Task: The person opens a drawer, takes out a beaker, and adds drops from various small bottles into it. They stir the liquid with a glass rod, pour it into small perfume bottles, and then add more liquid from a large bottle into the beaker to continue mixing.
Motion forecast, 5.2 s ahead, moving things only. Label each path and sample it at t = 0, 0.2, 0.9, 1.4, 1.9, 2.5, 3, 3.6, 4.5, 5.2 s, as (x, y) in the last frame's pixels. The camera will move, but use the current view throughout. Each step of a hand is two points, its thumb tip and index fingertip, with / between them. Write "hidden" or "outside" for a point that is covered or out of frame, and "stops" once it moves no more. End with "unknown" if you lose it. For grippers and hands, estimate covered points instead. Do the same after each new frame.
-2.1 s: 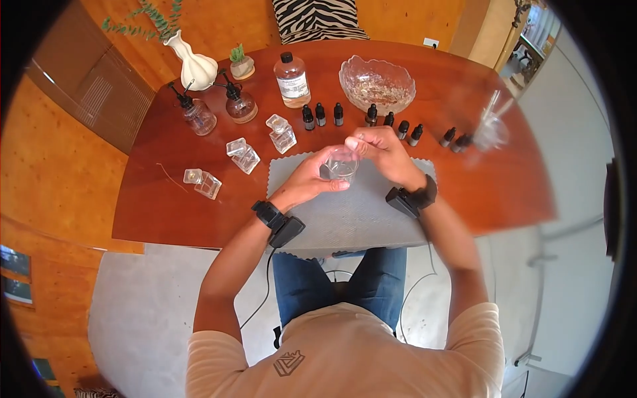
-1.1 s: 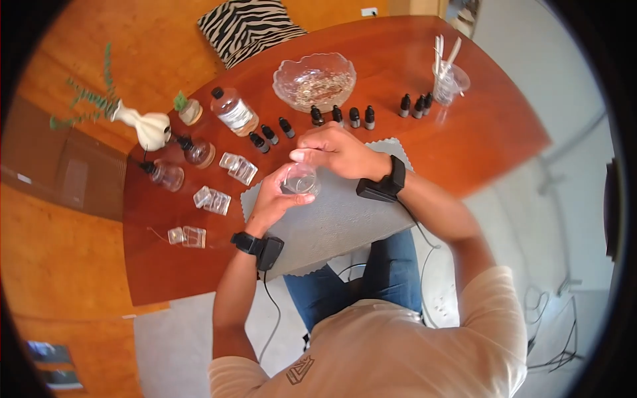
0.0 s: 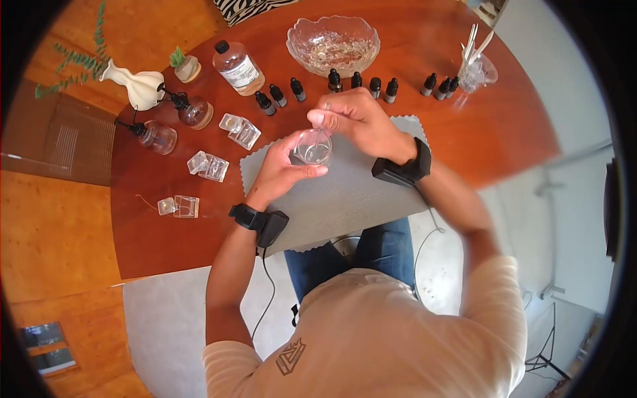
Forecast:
right hand: (311, 119)/(322, 128) (305, 134)/(322, 135) (313, 123)/(322, 136) (319, 124)/(327, 136) (310, 132)/(324, 137) (312, 131)/(327, 134) (315, 133)/(324, 136) (316, 133)/(335, 138) (316, 131)/(325, 136) (311, 131)/(316, 135)

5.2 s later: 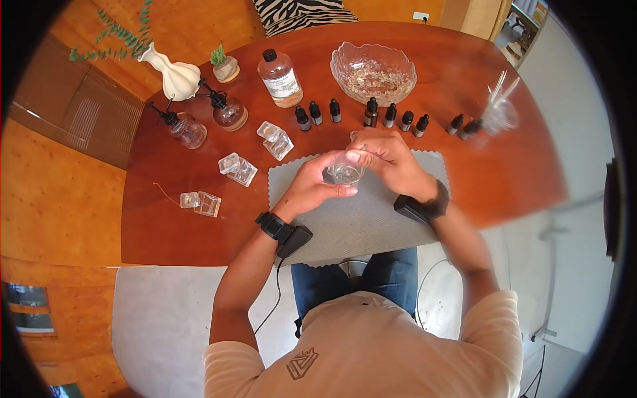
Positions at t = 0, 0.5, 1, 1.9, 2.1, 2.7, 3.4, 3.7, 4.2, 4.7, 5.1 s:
glass stirring rod: (349, 164) (357, 161) (349, 163) (348, 166) (353, 163) (355, 158) (355, 161) (361, 153) (367, 154) (355, 159) (351, 162)
right hand: (352, 154)/(354, 158) (356, 152)/(361, 157) (352, 152)/(354, 156) (349, 153)/(353, 158) (352, 153)/(356, 159) (355, 150)/(359, 152) (352, 152)/(357, 157) (364, 136)/(364, 146) (371, 134)/(370, 147) (353, 151)/(363, 155) (352, 151)/(361, 160)

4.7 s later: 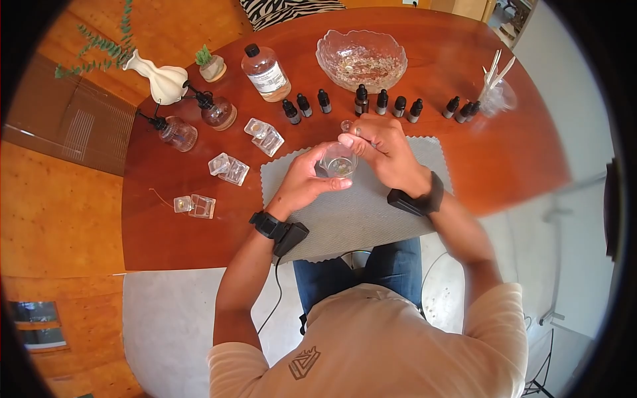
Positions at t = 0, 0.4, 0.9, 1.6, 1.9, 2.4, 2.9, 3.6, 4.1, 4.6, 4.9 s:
glass stirring rod: (344, 150) (341, 154) (342, 148) (340, 155) (340, 153) (344, 150) (339, 161) (360, 142) (363, 141) (368, 135) (369, 135)
right hand: (341, 142)/(353, 146) (340, 142)/(352, 150) (341, 137)/(351, 145) (340, 142)/(346, 148) (340, 141)/(347, 147) (341, 141)/(355, 150) (336, 154)/(344, 156) (370, 116)/(363, 130) (378, 109)/(367, 120) (386, 97)/(375, 116) (392, 90)/(381, 112)

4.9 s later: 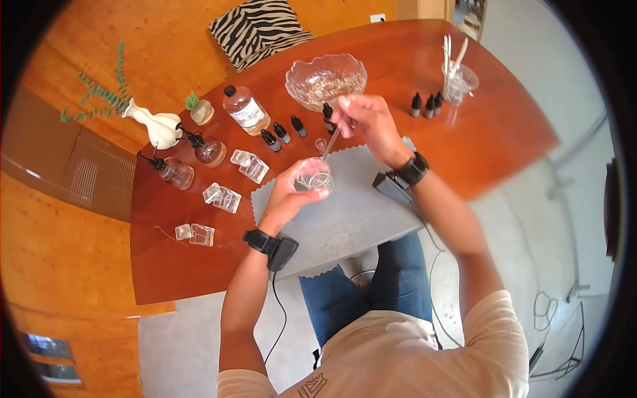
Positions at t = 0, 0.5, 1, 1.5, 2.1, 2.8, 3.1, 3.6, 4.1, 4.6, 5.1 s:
glass stirring rod: (331, 142) (343, 134) (338, 140) (335, 153) (328, 167) (326, 155) (328, 151) (320, 160) stops
right hand: (342, 98)/(338, 120) (357, 86)/(349, 105) (344, 104)/(337, 121) (331, 114)/(337, 137) (331, 121)/(333, 141) (329, 122)/(329, 139) (327, 125)/(329, 140) (327, 127)/(326, 142) (326, 129)/(326, 142) (320, 134)/(322, 145) (320, 135)/(321, 146)

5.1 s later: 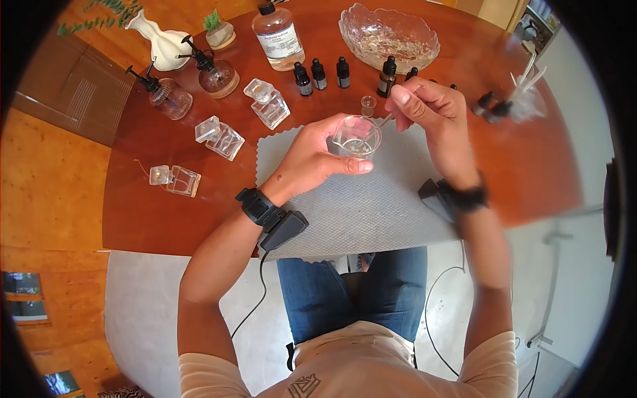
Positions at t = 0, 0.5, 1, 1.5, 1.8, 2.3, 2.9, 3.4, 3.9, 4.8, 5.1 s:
glass stirring rod: (384, 120) (382, 121) (384, 123) (386, 123) (386, 122) (384, 123) (386, 123) (387, 124) (386, 122) (383, 122) (375, 133)
right hand: (396, 91)/(387, 106) (391, 95)/(385, 110) (390, 96)/(387, 113) (390, 95)/(387, 113) (390, 96)/(387, 114) (389, 97)/(387, 115) (391, 96)/(388, 114) (392, 96)/(388, 113) (391, 96)/(388, 113) (385, 104)/(386, 115) (373, 117)/(379, 127)

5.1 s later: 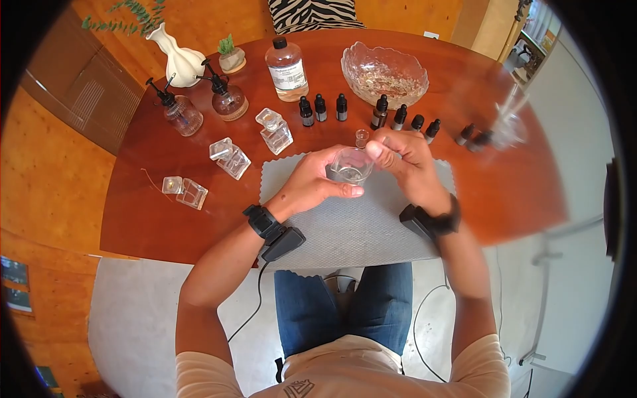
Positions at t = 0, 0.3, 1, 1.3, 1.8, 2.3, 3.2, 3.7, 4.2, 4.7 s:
glass stirring rod: (366, 162) (363, 163) (364, 151) (364, 151) (360, 163) (362, 156) (366, 158) (369, 152) (380, 149) (387, 145)
right hand: (365, 149)/(369, 157) (363, 148)/(366, 159) (365, 142)/(371, 155) (366, 140)/(372, 156) (363, 147)/(369, 161) (364, 144)/(368, 157) (365, 151)/(372, 157) (370, 142)/(375, 154) (388, 125)/(381, 140) (400, 119)/(386, 140)

